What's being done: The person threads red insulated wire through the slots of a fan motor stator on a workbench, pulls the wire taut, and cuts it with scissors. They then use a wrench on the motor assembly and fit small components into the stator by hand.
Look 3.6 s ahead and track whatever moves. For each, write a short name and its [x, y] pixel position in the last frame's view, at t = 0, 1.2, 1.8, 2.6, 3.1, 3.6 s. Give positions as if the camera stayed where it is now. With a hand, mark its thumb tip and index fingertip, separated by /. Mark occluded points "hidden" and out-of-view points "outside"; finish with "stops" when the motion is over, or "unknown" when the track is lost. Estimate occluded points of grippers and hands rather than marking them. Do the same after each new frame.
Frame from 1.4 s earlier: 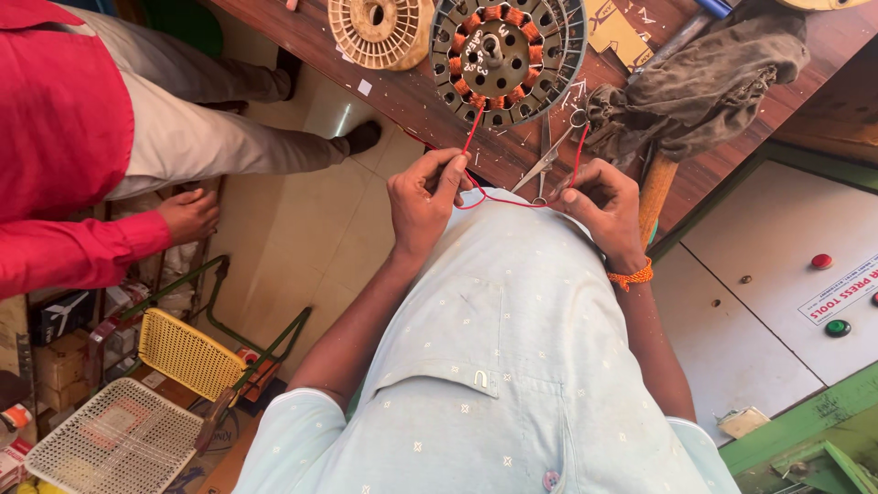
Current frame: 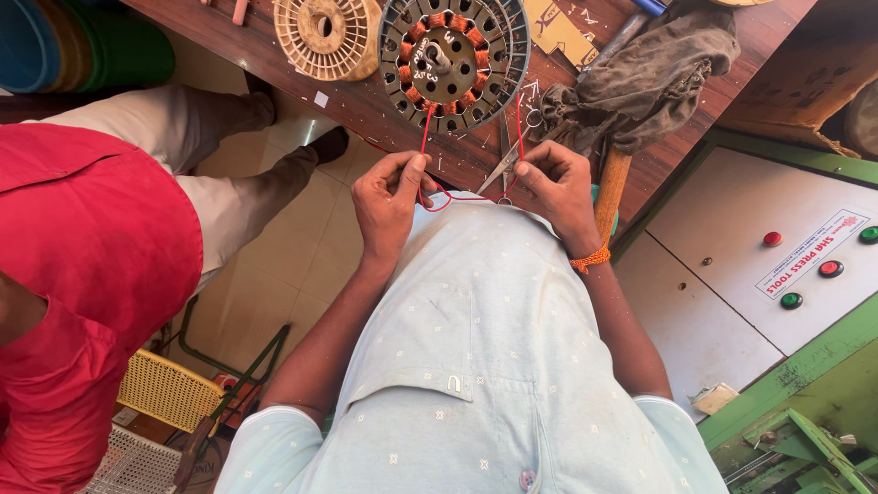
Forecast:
red insulated wire: [471, 200] [472, 202] [470, 201] [465, 199] [471, 202] [506, 190]
left hand: [418, 157]/[427, 159] [415, 156]/[426, 158] [420, 155]/[431, 157] [416, 152]/[428, 156] [415, 153]/[427, 157] [489, 182]/[499, 170]
right hand: [518, 166]/[522, 170] [519, 185]/[524, 182] [518, 183]/[527, 180] [518, 181]/[527, 178] [520, 179]/[528, 182] [550, 177]/[556, 176]

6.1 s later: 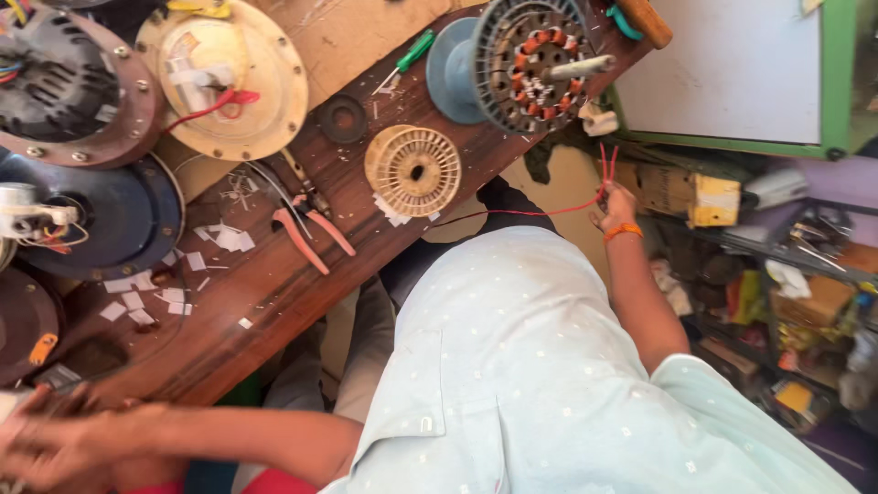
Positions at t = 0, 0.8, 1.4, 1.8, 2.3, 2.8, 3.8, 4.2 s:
steel scissors: [528, 67] [528, 67] [542, 63] [637, 60] [617, 69] [567, 109] [564, 88] [562, 92]
fan motor stator with copper coils and shaft: [543, 74] [543, 74] [543, 74] [543, 74] [520, 59] [514, 56] [515, 58] [493, 54]
right hand: [604, 171]/[600, 173] [556, 72]/[553, 66] [551, 75]/[540, 29] [627, 72]/[614, 52] [616, 84]/[594, 83] [575, 116]/[551, 119] [579, 96]/[540, 80] [574, 102]/[541, 81]

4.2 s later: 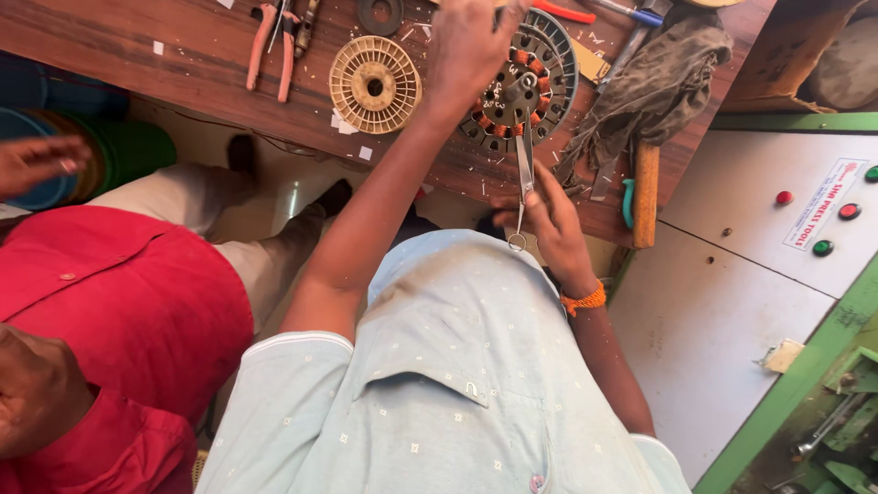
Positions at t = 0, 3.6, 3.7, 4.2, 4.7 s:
steel scissors: [525, 178] [558, 185] [558, 167] [586, 188] [494, 175]
fan motor stator with copper coils and shaft: [508, 93] [522, 68] [519, 71] [513, 48] outside
left hand: outside outside [532, 46]/outside [520, 9]/outside outside
right hand: [526, 196]/[523, 159] [557, 192]/[548, 180] [552, 175]/[546, 161] [580, 195]/[560, 180] [500, 193]/[498, 140]

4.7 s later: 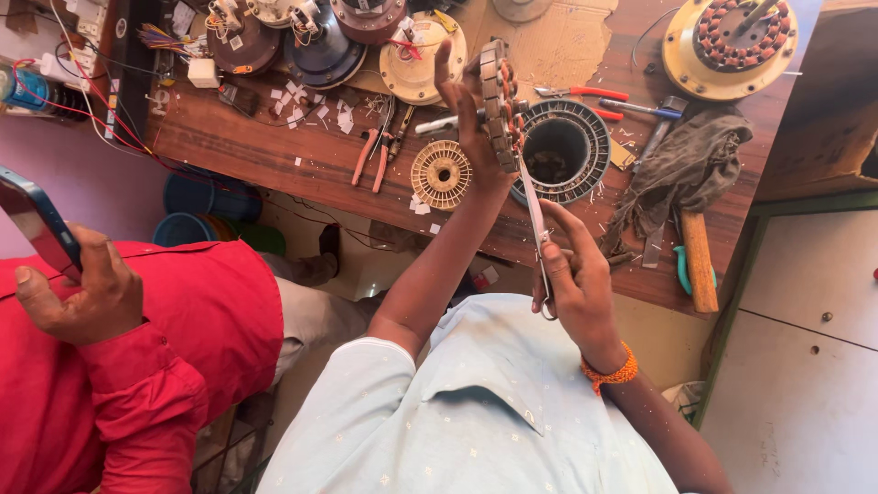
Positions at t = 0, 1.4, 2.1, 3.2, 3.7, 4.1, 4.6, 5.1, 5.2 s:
steel scissors: [538, 226] [597, 194] stops
fan motor stator with copper coils and shaft: [501, 107] [477, 147] [518, 186] [538, 194] [513, 167] [554, 151] [562, 167] [551, 150] [551, 150]
small copper wire coil: hidden hidden [536, 191] [553, 212] [704, 206] [675, 214] [658, 202] stops
left hand: [455, 88]/[445, 52] [426, 125]/[464, 109] [462, 162]/[490, 152] [479, 157]/[516, 153] [476, 124]/[517, 133] [540, 96]/[564, 127] [576, 110]/[547, 115] [487, 104]/[488, 98] [493, 119]/[489, 108]
right hand: [545, 243]/[542, 204] [630, 227]/[637, 210] [535, 205]/[528, 195] [578, 205]/[570, 205] [716, 216]/[701, 206] [688, 219]/[683, 221] [657, 204]/[654, 208] [664, 211]/[660, 215] [664, 210]/[660, 214]

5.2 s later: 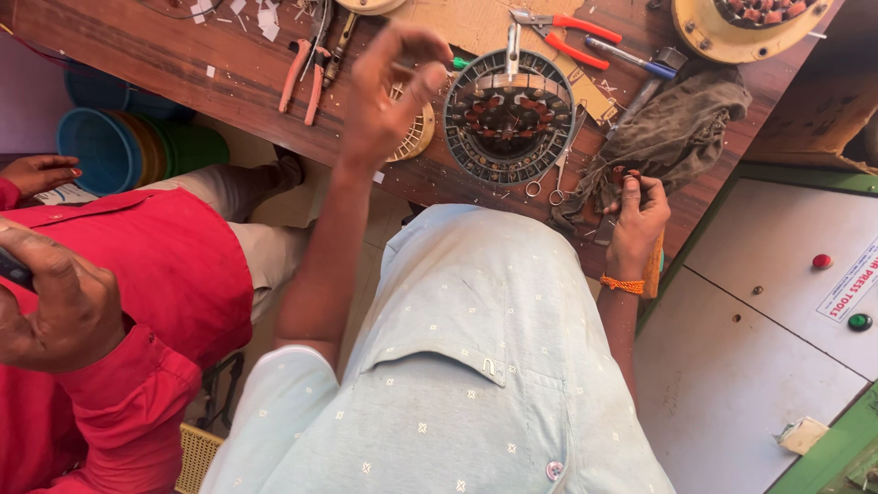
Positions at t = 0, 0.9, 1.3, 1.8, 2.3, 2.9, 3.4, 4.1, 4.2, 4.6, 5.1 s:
small copper wire coil: [626, 173] [629, 175] [615, 163] [643, 175] [607, 197] [607, 194] [607, 192] [607, 156] [607, 155] [602, 166] [602, 204]
left hand: [442, 69]/[441, 49] [507, 126]/[491, 55] [485, 114]/[483, 81] [511, 176]/[520, 154] [596, 218]/[604, 173] [565, 202]/[588, 195] [590, 170]/[589, 187] [580, 173]/[588, 151] [587, 161]/[583, 155] [600, 167]/[588, 165] [585, 196]/[589, 183]
right hand: [630, 177]/[626, 179] [631, 178]/[629, 179] [618, 165]/[614, 168] [654, 185]/[641, 179] [616, 201]/[610, 197] [592, 180]/[571, 195] [610, 182]/[617, 186] [640, 163]/[633, 153] [619, 184]/[650, 150] [600, 167]/[616, 161] [624, 208]/[589, 211]

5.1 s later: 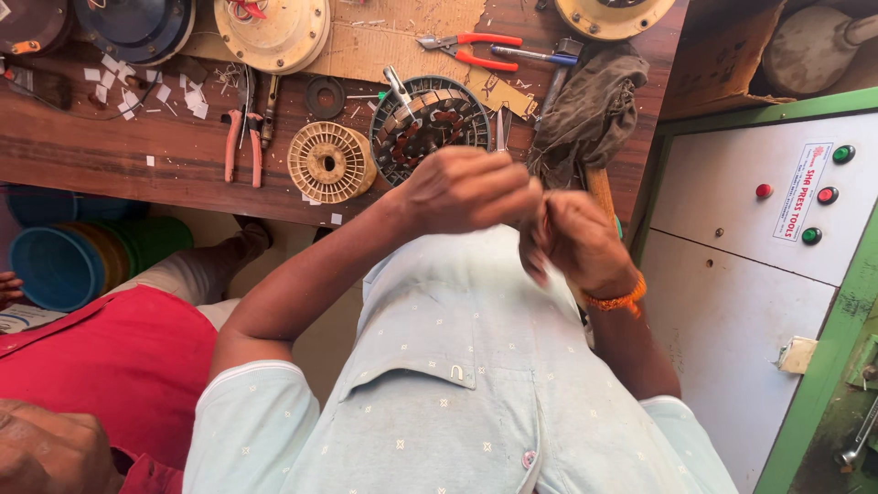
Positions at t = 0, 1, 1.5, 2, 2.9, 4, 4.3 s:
small copper wire coil: [538, 200] [522, 205] [516, 207] [529, 242] hidden hidden hidden
left hand: [522, 197]/[521, 184] [526, 226]/[529, 191] [521, 215]/[503, 213] [528, 228]/[519, 237] [490, 404]/[495, 408] [456, 493]/outside [456, 490]/[464, 492]
right hand: [556, 200]/[529, 210] [540, 201]/[517, 186] [521, 214]/[520, 227] [538, 255]/[540, 239] [503, 446]/[505, 443] unknown

